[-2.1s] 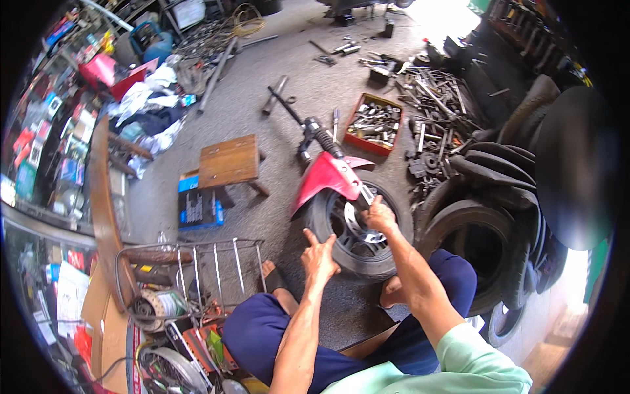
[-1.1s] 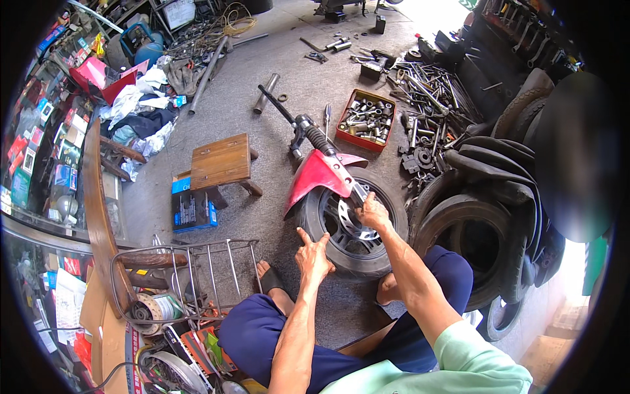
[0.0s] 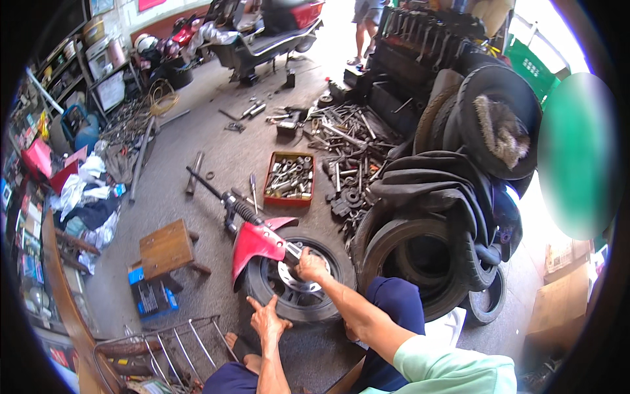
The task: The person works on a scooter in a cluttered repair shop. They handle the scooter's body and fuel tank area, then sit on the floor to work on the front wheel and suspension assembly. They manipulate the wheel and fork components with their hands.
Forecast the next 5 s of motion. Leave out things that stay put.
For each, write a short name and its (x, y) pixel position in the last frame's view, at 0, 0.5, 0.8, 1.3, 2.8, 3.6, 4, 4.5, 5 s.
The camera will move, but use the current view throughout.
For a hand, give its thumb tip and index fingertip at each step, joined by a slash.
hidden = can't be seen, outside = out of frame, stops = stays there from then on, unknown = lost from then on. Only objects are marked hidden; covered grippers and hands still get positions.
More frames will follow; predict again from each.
right hand: (298, 267)/(308, 248) (303, 264)/(306, 256) (300, 264)/(302, 262) (298, 264)/(299, 264) (309, 261)/(311, 257) (307, 265)/(310, 246) stops

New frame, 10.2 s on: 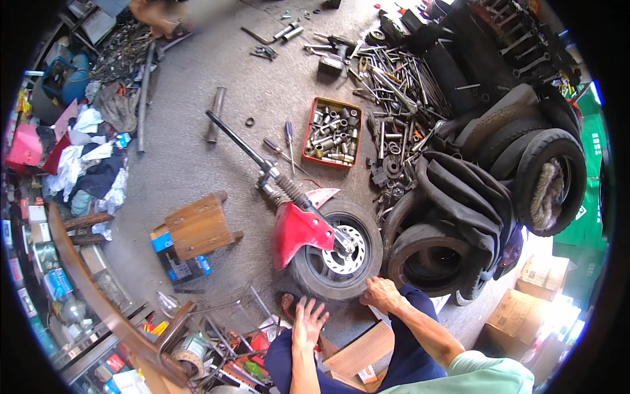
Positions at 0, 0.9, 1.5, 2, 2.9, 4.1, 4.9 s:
left hand: (305, 309)/(312, 301) outside/(235, 393) (101, 266)/(108, 267) (92, 138)/(98, 142) outside outside unknown
right hand: (366, 294)/(370, 288) (445, 329)/(445, 333) (441, 309)/(438, 312) (383, 308)/(386, 317) (479, 62)/(486, 77) outside outside

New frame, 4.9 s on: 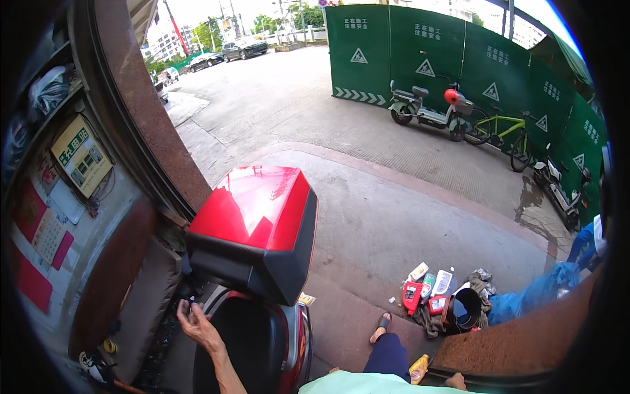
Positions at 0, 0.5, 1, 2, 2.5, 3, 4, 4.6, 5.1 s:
left hand: (192, 306)/(183, 301) (161, 264)/(143, 273) (164, 292)/(148, 308) (192, 307)/(182, 316) (228, 310)/(222, 322) (252, 314)/(248, 332) outside unknown
right hand: (445, 382)/(451, 380) (423, 261)/(425, 262) (376, 216)/(379, 218) (235, 213)/(238, 212) (218, 216)/(218, 216) (158, 309)/(159, 305) unknown

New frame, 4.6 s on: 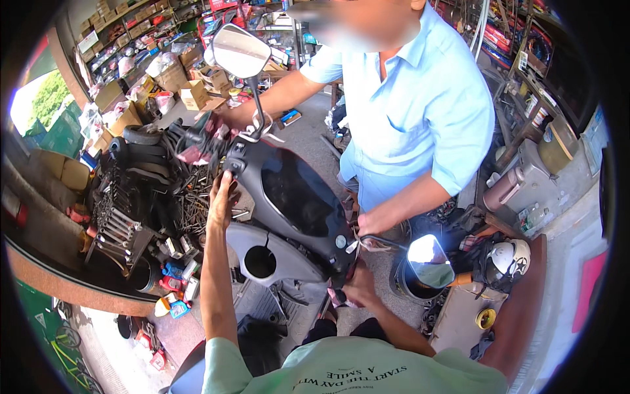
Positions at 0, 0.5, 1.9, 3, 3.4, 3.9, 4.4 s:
black scooter handlebar with mirrors and maroon muffs: (292, 197) (295, 194) (307, 180) (340, 204) (342, 194) (331, 206) (324, 203)
left hand: (219, 178)/(226, 176) (218, 144)/(232, 139) (218, 150)/(224, 144) (218, 172)/(222, 164) (229, 171)/(231, 166) (248, 167)/(251, 160) (240, 171)/(245, 162)
right hand: (333, 281)/(349, 264) (340, 290)/(340, 280) (375, 279)/(372, 269) (358, 292)/(368, 273) (368, 281)/(365, 264) (377, 247)/(375, 250) (392, 231)/(378, 235)

